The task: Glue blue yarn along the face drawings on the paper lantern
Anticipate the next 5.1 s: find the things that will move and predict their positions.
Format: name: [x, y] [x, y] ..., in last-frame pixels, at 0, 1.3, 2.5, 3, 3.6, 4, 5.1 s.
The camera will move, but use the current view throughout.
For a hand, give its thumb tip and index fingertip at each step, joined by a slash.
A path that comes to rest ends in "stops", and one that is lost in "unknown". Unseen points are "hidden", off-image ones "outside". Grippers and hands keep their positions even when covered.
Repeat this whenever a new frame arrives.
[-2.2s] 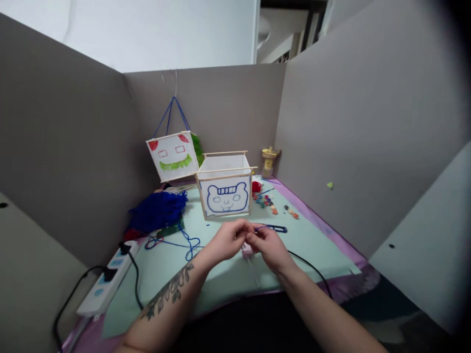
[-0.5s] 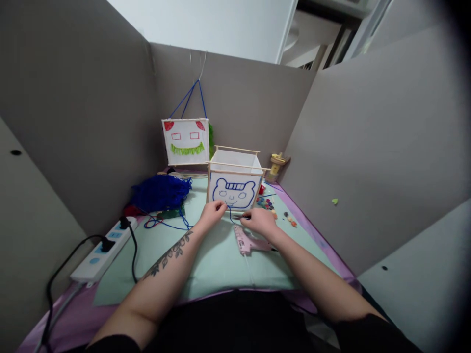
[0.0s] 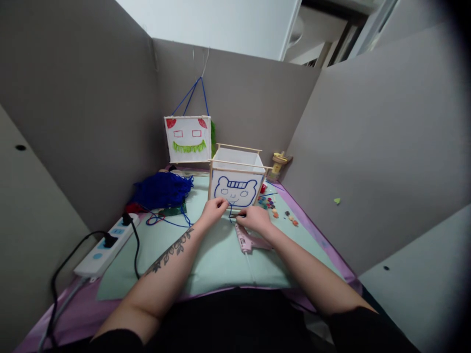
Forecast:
pink hot glue gun: [247, 241] [245, 239] [257, 197] [257, 198] [254, 200] [255, 201] [236, 238]
dark blue thread snips: [237, 216] [278, 229] stops
right hand: [240, 219]/[240, 219] [252, 250]/[245, 234] [252, 204]/[251, 199] [251, 204]/[250, 199] [251, 206]/[249, 200] [250, 207]/[249, 202] [234, 207]/[234, 209]

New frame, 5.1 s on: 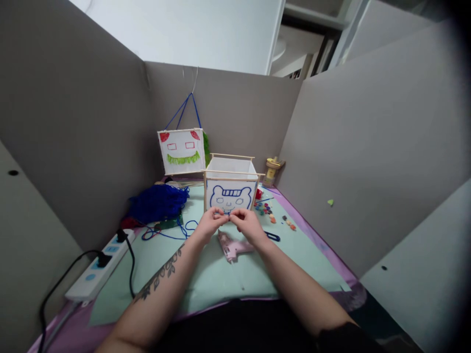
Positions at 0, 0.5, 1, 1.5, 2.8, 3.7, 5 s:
dark blue thread snips: [271, 236] [271, 236] [271, 236] [271, 236] [252, 198] [247, 195] [236, 221]
left hand: [229, 218]/[222, 215] [230, 217]/[224, 215] [227, 215]/[222, 213] [227, 215]/[222, 213] [225, 214]/[220, 213] [225, 214]/[221, 213] [232, 219]/[231, 215]
right hand: [230, 216]/[230, 217] [241, 202]/[240, 205] [241, 195]/[239, 198] [240, 195]/[239, 197] [255, 206]/[251, 205] [249, 197]/[246, 198] [242, 218]/[240, 232]

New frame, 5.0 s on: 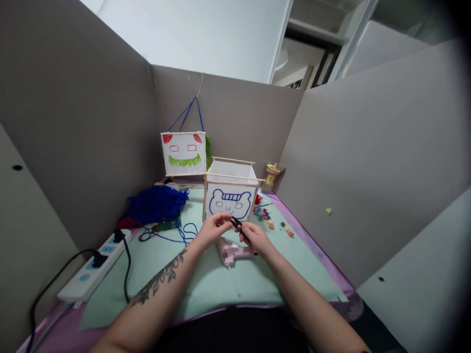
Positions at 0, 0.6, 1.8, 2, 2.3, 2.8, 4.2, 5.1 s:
dark blue thread snips: [237, 225] [243, 227] [248, 204] stops
left hand: [232, 222]/[231, 218] [223, 213]/[224, 221] [231, 222]/[229, 227] [231, 223]/[230, 228] [232, 223]/[230, 229] stops
right hand: [242, 223]/[239, 236] [246, 231]/[239, 232] [250, 206]/[249, 207] stops

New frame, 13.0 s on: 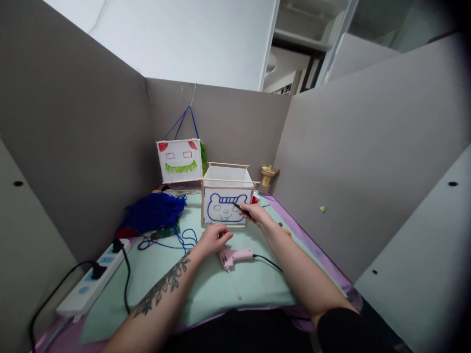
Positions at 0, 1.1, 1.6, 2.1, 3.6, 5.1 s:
dark blue thread snips: [240, 207] [240, 209] [240, 208] [240, 210] [242, 210] [282, 243]
left hand: [231, 234]/[229, 239] [231, 234]/[230, 239] [231, 234]/[230, 239] [231, 234]/[229, 239] [230, 231]/[229, 236] [201, 214]/[201, 214]
right hand: [240, 207]/[240, 211] [241, 208]/[239, 214] [239, 207]/[238, 212] [241, 209]/[240, 215] [243, 209]/[240, 216] [229, 208]/[233, 211]

